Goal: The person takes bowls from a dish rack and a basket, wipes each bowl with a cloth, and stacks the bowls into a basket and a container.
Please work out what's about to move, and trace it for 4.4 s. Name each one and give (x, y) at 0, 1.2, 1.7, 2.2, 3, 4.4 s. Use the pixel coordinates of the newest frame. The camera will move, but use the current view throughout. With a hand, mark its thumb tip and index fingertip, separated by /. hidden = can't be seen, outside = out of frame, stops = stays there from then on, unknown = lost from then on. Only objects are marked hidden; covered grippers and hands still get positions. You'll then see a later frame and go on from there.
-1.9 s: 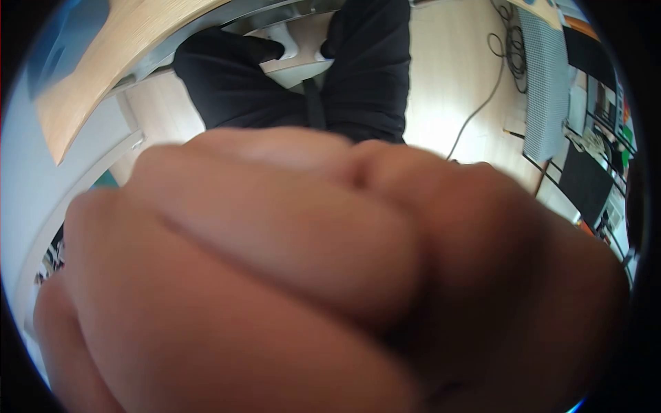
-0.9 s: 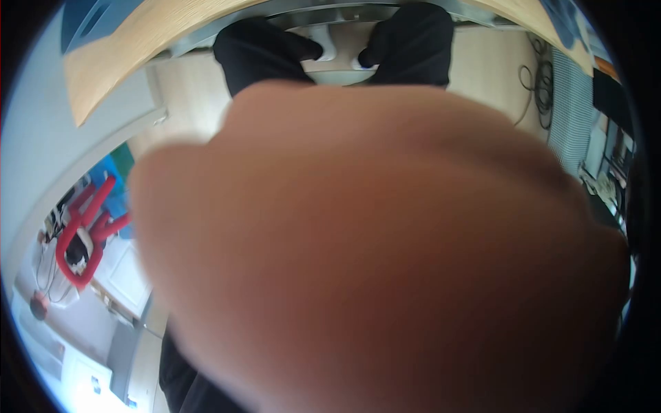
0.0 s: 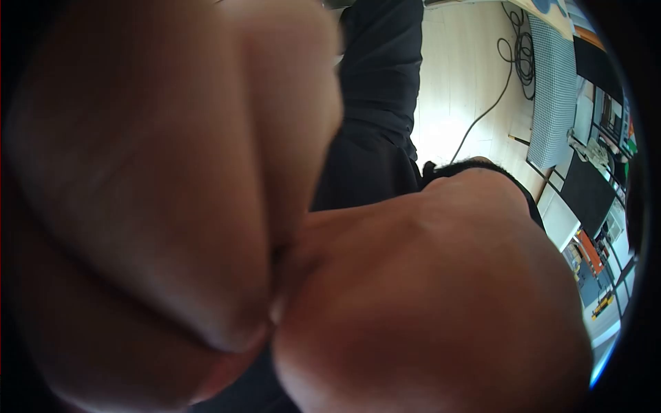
left hand: (57, 307)/(208, 264) (69, 391)/(71, 316) unknown
right hand: (476, 403)/(422, 306) (500, 268)/(538, 173) unknown

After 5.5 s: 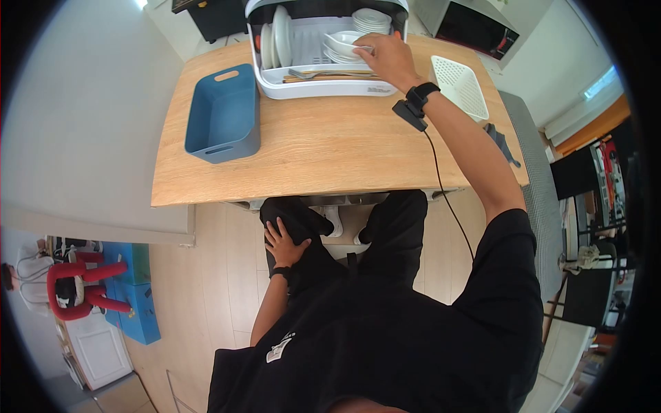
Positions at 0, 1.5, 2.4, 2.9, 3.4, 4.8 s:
small white bowl: (347, 42) (333, 137) (321, 135) (318, 135) (314, 135) (328, 140)
gray cloth: (499, 142) (486, 144) (326, 138) (317, 148) (303, 146) (327, 147)
left hand: (310, 244)/(276, 219) (310, 145)/(305, 161) (311, 145)/(306, 152) (310, 144)/(300, 148) (306, 150)/(296, 152) (328, 163)/(318, 153)
right hand: (356, 52)/(357, 48) (476, 147)/(479, 133) (342, 130)/(335, 123) (327, 141)/(324, 135) (318, 133)/(317, 131) (331, 140)/(329, 135)

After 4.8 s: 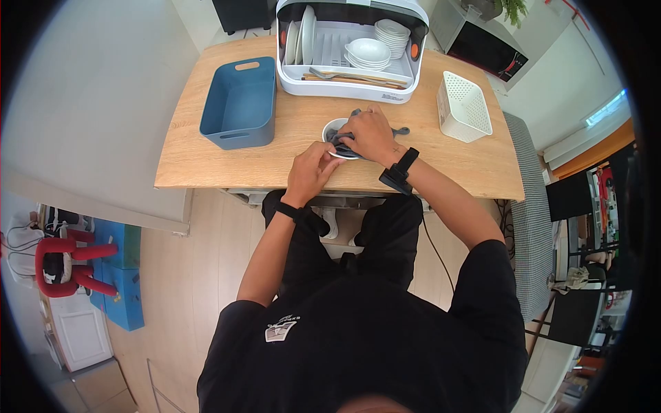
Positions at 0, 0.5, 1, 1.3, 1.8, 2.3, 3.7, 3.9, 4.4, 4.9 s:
small white bowl: (342, 138) (337, 128) (341, 147) (340, 140) (337, 132) (348, 158) (364, 179) (355, 170) (250, 82) (249, 86)
gray cloth: (346, 141) (372, 125) (368, 135) (374, 141) (362, 159) (384, 152) (384, 164) (392, 168) (424, 129) (410, 142)
left hand: (341, 160)/(332, 149) (327, 143)/(318, 145) (322, 150)/(327, 156) (314, 142)/(323, 149) (343, 146)/(338, 155) (323, 141)/(331, 157) (364, 188)/(357, 179) (352, 185)/(345, 176) (263, 110)/(248, 98) (271, 102)/(244, 95)
right hand: (344, 139)/(342, 134) (366, 110)/(366, 103) (366, 124)/(363, 115) (372, 128)/(370, 119) (360, 147)/(359, 139) (379, 140)/(376, 130) (373, 179)/(367, 173) (386, 169)/(379, 161) (426, 141)/(420, 127) (405, 162)/(400, 152)

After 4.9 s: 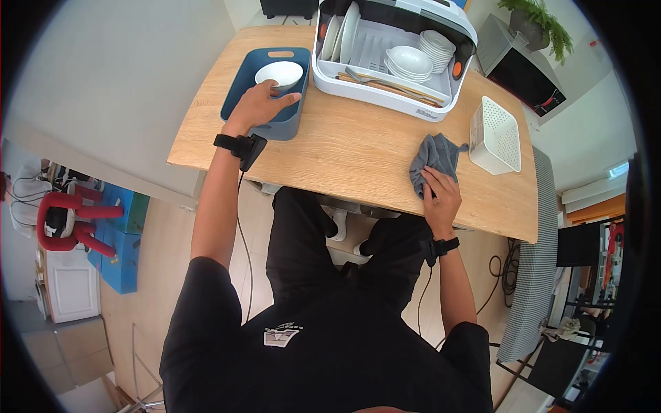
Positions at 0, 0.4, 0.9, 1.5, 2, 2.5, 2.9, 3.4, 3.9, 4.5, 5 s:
small white bowl: (279, 75) (283, 76) (282, 79) (281, 94) (280, 95) (280, 89) (280, 99) (279, 101) (276, 107) stops
left hand: (299, 97)/(273, 84) (312, 104)/(280, 84) (306, 99)/(278, 94) (301, 106)/(274, 119) (298, 106)/(273, 117) (299, 105)/(277, 113) (298, 107)/(272, 122) (302, 108)/(278, 121) (323, 96)/(304, 87) (393, 69)/(391, 44) (387, 61)/(393, 51)

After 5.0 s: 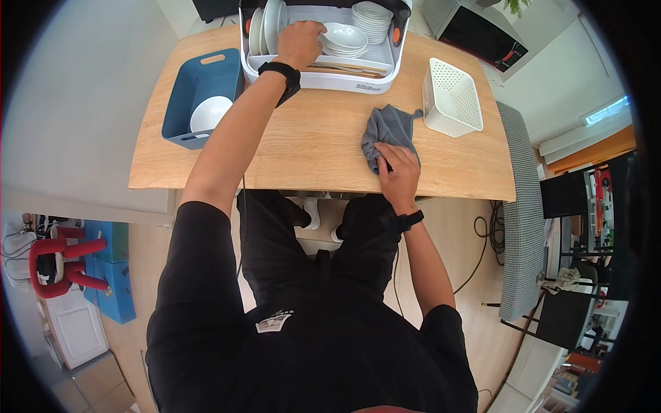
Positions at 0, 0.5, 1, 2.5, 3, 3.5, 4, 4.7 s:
small white bowl: (344, 37) (349, 37) (330, 107) (303, 192) (300, 186) (292, 170) (305, 200) (291, 175)
gray cloth: (388, 135) (388, 135) (390, 137) (345, 166) (351, 172) (334, 196) (337, 204) (339, 203)
left hand: (318, 43)/(323, 31) (335, 38)/(330, 31) (323, 94)/(321, 89) (277, 189)/(288, 183) (261, 182)/(281, 177) (282, 185)/(288, 172) (296, 199)/(301, 192) (262, 175)/(281, 165)
right hand: (382, 157)/(379, 146) (382, 156)/(380, 145) (382, 156)/(381, 146) (347, 170)/(344, 154) (354, 172)/(354, 154) (335, 193)/(333, 177) (338, 198)/(334, 179) (341, 194)/(341, 174)

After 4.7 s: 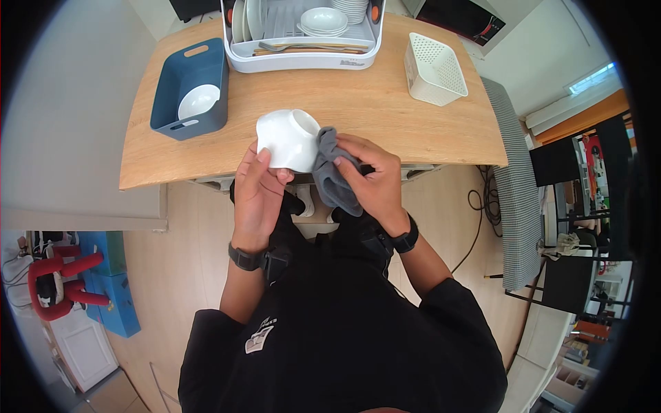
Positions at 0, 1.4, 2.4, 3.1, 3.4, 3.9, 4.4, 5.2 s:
small white bowl: (288, 140) (313, 146) (312, 159) (313, 135) (308, 135) (314, 171) (325, 192) (323, 186)
gray cloth: (337, 172) (358, 162) (358, 160) (347, 174) (340, 183) (368, 158) (355, 196) (357, 197)
left hand: (258, 145)/(276, 135) (276, 146)/(298, 137) (275, 146)/(298, 156) (296, 146)/(308, 136) (308, 157)/(311, 146) (321, 192)/(298, 176) (337, 208)/(329, 173) (335, 209)/(332, 176)
right hand: (339, 159)/(337, 140) (360, 147)/(361, 131) (358, 146)/(358, 128) (355, 150)/(356, 135) (344, 156)/(345, 144) (376, 142)/(375, 132) (347, 194)/(339, 183) (346, 195)/(339, 184)

